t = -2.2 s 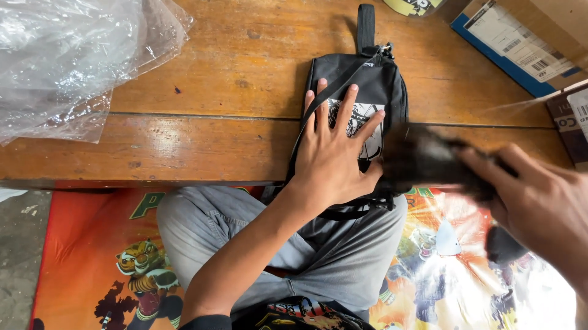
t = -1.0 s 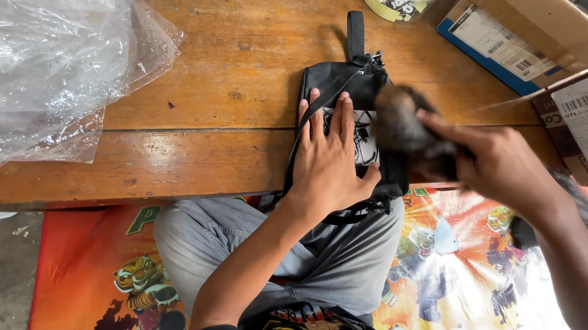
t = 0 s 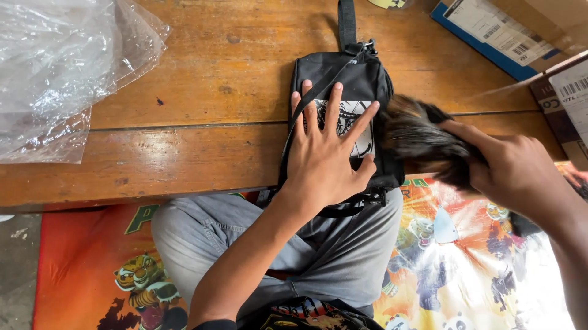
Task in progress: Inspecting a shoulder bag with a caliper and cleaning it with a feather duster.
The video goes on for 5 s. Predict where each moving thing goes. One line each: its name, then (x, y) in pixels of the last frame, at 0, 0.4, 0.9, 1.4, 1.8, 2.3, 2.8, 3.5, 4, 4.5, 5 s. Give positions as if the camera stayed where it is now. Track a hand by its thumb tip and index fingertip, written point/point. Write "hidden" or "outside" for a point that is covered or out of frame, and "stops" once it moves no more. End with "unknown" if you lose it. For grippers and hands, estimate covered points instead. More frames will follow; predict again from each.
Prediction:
black shoulder bag with white print: (343, 126) (345, 125) (335, 121) (324, 117) stops
brown feather duster: (487, 163) (477, 167) (467, 165) (462, 150) (461, 158) (461, 150) (475, 159) (476, 155) (463, 163) (468, 161) (446, 127)
left hand: (371, 156)/(378, 101) (373, 160)/(380, 104) (362, 156)/(366, 104) (357, 152)/(351, 98) (352, 151)/(351, 99) (350, 153)/(352, 100) (351, 152)/(349, 100) (352, 151)/(348, 100) (352, 153)/(345, 96) (353, 152)/(301, 83) (354, 150)/(294, 73)
right hand: (469, 157)/(442, 123) (456, 164)/(460, 161) (435, 156)/(402, 97) (369, 162)/(369, 118) (382, 147)/(362, 122) (394, 152)/(366, 129) (417, 162)/(384, 143) (425, 151)/(397, 133) (402, 157)/(366, 133) (407, 152)/(370, 134) (359, 111)/(332, 87)

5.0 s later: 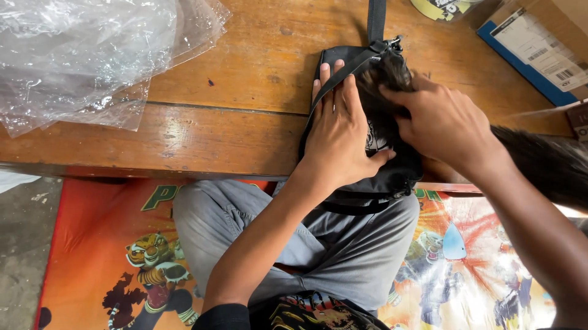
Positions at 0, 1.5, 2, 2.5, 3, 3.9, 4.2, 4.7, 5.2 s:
black shoulder bag with white print: (362, 122) hidden (386, 69) (386, 69) (386, 69) (382, 53) (376, 58) (383, 63) (377, 50)
brown feather duster: (492, 142) (481, 108) (480, 166) (417, 157) (352, 149) (373, 117) (405, 94) (374, 151) (366, 161)
right hand: (404, 117)/(378, 91) (421, 41)/(440, 32) unknown

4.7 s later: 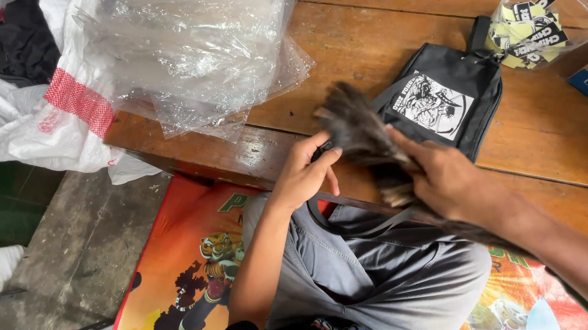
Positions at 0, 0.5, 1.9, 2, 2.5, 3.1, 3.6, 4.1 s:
black shoulder bag with white print: (441, 105) (437, 94) (410, 90) (410, 90) (410, 90) (410, 90) (444, 123) (442, 119)
brown feather duster: (427, 183) (417, 191) outside outside (490, 115) (494, 93) (533, 105) (549, 107)
left hand: (339, 150)/(340, 151) (327, 149)/(339, 134) outside/(580, 108) outside (513, 61)/(538, 72) (440, 58)/(416, 113) (403, 82)/(374, 70) (426, 102)/(419, 76)
right hand: (418, 173)/(389, 125) (426, 185)/(397, 128) outside outside (464, 244)/(548, 176) (581, 236)/outside outside outside

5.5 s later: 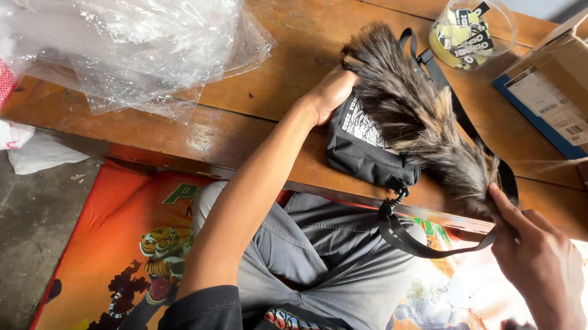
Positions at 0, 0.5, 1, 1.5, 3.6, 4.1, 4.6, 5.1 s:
black shoulder bag with white print: (372, 130) (371, 121) (375, 114) (357, 78) (350, 113) stops
brown feather duster: (427, 128) (418, 135) (428, 138) (480, 113) (528, 135) (436, 154) (446, 161) (474, 135)
left hand: (361, 82)/(372, 82) (369, 61)/(376, 69) (358, 58)/(375, 72) (339, 67)/(327, 56) (389, 175)/(361, 164) (457, 191)/(455, 199) (390, 159)/(374, 143) (358, 139)/(348, 126)
right hand: (499, 215)/(495, 188) (496, 233)/(491, 204) (508, 236)/(506, 208) (510, 248)/(521, 215) (545, 293)/(544, 274) (487, 268)/(516, 199) (444, 146)/(436, 97) (453, 150)/(402, 129)

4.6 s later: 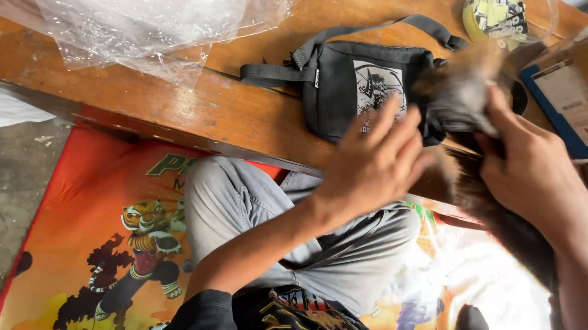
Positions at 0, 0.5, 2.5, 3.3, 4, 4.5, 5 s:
black shoulder bag with white print: (369, 93) (367, 97) (396, 95) (397, 68) (378, 53) (379, 59) (376, 84)
brown feather duster: (487, 160) (515, 133) hidden (510, 164) (491, 178) (503, 132) (471, 56)
left hand: (437, 156)/(416, 134) (393, 127)/(382, 111) (441, 121)/(411, 120) (347, 60)/(367, 69) (340, 57)/(389, 73) (336, 49)/(375, 61) (340, 51)/(348, 64)
right hand: (487, 144)/(488, 87) (488, 147)/(434, 118) unknown

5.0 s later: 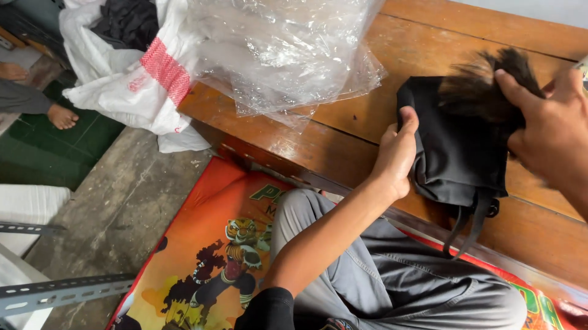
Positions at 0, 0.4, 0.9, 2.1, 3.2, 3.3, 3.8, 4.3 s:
black shoulder bag with white print: (455, 139) (434, 138) (444, 148) (438, 142) stops
brown feather duster: (551, 115) (538, 168) (517, 143) outside (566, 185) (565, 175) (559, 172) (583, 216)
left hand: (409, 110)/(419, 120) (403, 143)/(395, 109) (406, 148)/(403, 118) (406, 147)/(392, 108) (405, 152)/(394, 108) stops
right hand: (517, 135)/(501, 75) (489, 173)/(457, 130) (454, 134)/(421, 95) (545, 190)/(525, 136) (489, 173)/(455, 128) (484, 161)/(456, 121) (494, 167)/(456, 122) (542, 218)/(489, 164)

